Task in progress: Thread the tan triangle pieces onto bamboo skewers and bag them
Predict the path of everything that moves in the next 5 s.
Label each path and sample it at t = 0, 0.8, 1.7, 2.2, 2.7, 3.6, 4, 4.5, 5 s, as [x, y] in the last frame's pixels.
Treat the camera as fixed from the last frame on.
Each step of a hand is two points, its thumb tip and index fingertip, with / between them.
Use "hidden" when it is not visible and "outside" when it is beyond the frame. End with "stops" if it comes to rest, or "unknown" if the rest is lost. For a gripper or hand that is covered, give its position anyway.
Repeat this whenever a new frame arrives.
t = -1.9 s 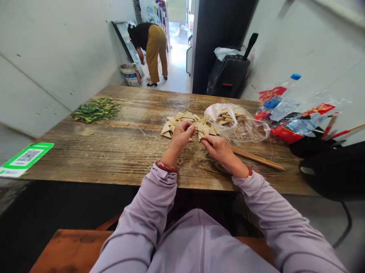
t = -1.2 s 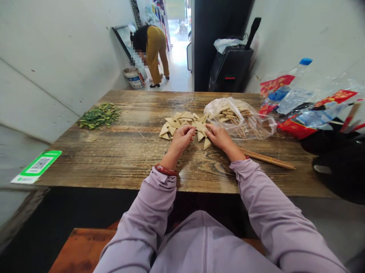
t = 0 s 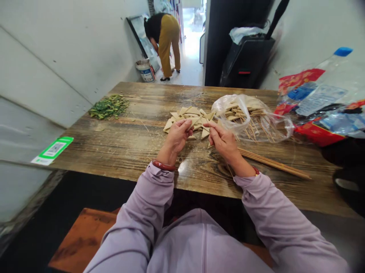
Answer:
tan triangle piece: [194, 122] [191, 123] [193, 124] [195, 124] [196, 124] [201, 128] stops
left hand: [196, 119]/[192, 123] [194, 119]/[190, 124] [196, 119]/[192, 126] [198, 121]/[195, 127] [200, 123]/[198, 127] [204, 126]/[201, 132] [202, 125]/[200, 130] [202, 124]/[200, 131] [205, 126]/[201, 135]
right hand: [209, 127]/[202, 126] [203, 139]/[195, 130] [203, 139]/[195, 129] [204, 138]/[195, 131] [204, 137]/[197, 129] [205, 135]/[202, 137] [205, 136]/[197, 133] [205, 137]/[197, 133] [205, 135]/[203, 137]

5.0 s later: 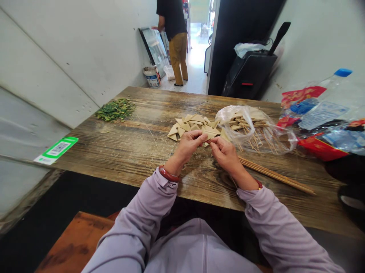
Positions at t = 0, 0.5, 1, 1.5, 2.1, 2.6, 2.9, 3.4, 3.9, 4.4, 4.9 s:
left hand: [211, 135]/[207, 143] [209, 135]/[206, 141] [210, 134]/[204, 143] [212, 136]/[208, 143] [206, 129]/[206, 137] [200, 126]/[197, 133] [202, 127]/[199, 135] [209, 132]/[205, 139] [205, 129]/[205, 132] [209, 134]/[204, 141] [209, 135]/[204, 142]

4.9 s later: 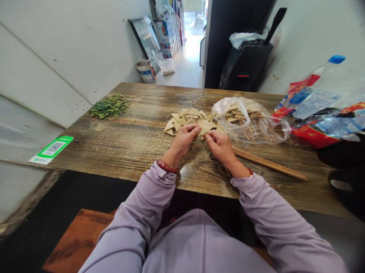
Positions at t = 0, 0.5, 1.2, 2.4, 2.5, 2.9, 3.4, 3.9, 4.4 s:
tan triangle piece: [206, 127] [208, 128] [208, 126] [206, 129] [206, 128] [201, 133] [201, 133] [202, 132] [199, 137]
tan triangle piece: hidden hidden [178, 126] [187, 119] [187, 120] [188, 120] [189, 125] [192, 123] [184, 121]
left hand: [204, 128]/[200, 135] [190, 124]/[191, 125] [180, 137]/[183, 130] [188, 120]/[182, 118] [188, 122]/[184, 118] [188, 122]/[186, 118] [195, 125]/[194, 125] [195, 125]/[196, 123] [185, 118]/[186, 119]
right hand: [205, 135]/[205, 141] [210, 131]/[209, 136] [210, 131]/[209, 136] [208, 133]/[207, 138] [208, 133]/[207, 138] [202, 138]/[202, 143] [202, 139]/[202, 143] [204, 137]/[204, 142] [200, 141]/[200, 146]

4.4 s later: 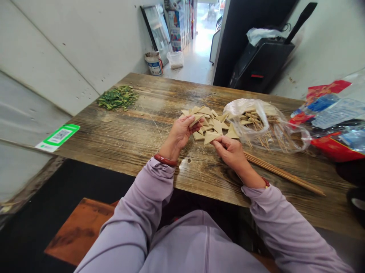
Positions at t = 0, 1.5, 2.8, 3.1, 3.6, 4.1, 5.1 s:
tan triangle piece: [197, 119] [196, 119] [202, 120] [202, 119] [204, 122] stops
left hand: [198, 116]/[198, 117] [197, 116]/[197, 116] [205, 119]/[206, 122] [203, 117]/[202, 121] [205, 119]/[202, 122] [207, 120]/[205, 123] [204, 119]/[202, 121]

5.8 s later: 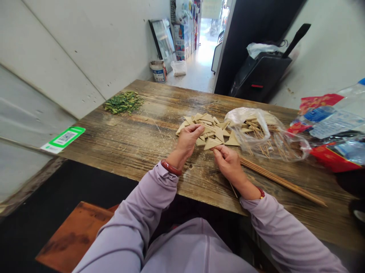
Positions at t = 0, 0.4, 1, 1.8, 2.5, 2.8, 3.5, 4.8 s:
bamboo skewer: [230, 183] [229, 183] [228, 181] [229, 180] [230, 180] [230, 181] [237, 175] [238, 176]
tan triangle piece: [212, 143] [211, 144] [212, 142] [212, 142] [213, 141] [212, 141] [223, 137] [223, 135]
tan triangle piece: [208, 130] [208, 130] [209, 131] [208, 132] [208, 132] [210, 133] [220, 126] [219, 126]
left hand: [207, 127]/[205, 128] [209, 128]/[207, 129] [210, 129]/[208, 130] [209, 126]/[206, 132] [208, 124]/[207, 131] [214, 130]/[208, 137] [201, 125]/[201, 127] [210, 145]/[201, 142]
right hand: [214, 151]/[209, 153] [214, 151]/[210, 153] [214, 148]/[211, 151] [214, 149]/[211, 152] [214, 147]/[213, 152] [214, 148]/[212, 152] [225, 141]/[222, 144] [224, 141]/[221, 145]

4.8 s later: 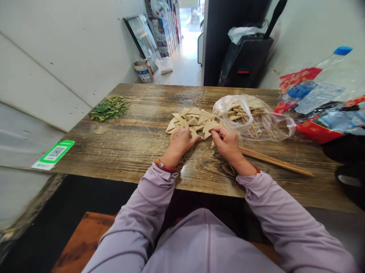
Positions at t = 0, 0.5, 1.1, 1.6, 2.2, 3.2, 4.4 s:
bamboo skewer: [229, 163] [228, 163] [225, 164] [219, 161] hidden hidden hidden
tan triangle piece: [209, 127] [208, 127] [207, 128] [204, 125] [206, 126] [200, 136] [211, 125]
tan triangle piece: [205, 118] [204, 117] [200, 120] [192, 122] [196, 126] [189, 124] [206, 116]
left hand: [200, 138]/[191, 137] [201, 140]/[197, 137] [203, 128]/[203, 129] [197, 121]/[194, 122] [201, 125]/[197, 129] [190, 117]/[190, 122] [201, 133]/[196, 137]
right hand: [211, 132]/[210, 136] [211, 132]/[209, 136] [207, 133]/[207, 138] [202, 137]/[199, 139] [204, 137]/[202, 140] [202, 140]/[201, 145] [212, 129]/[209, 133]

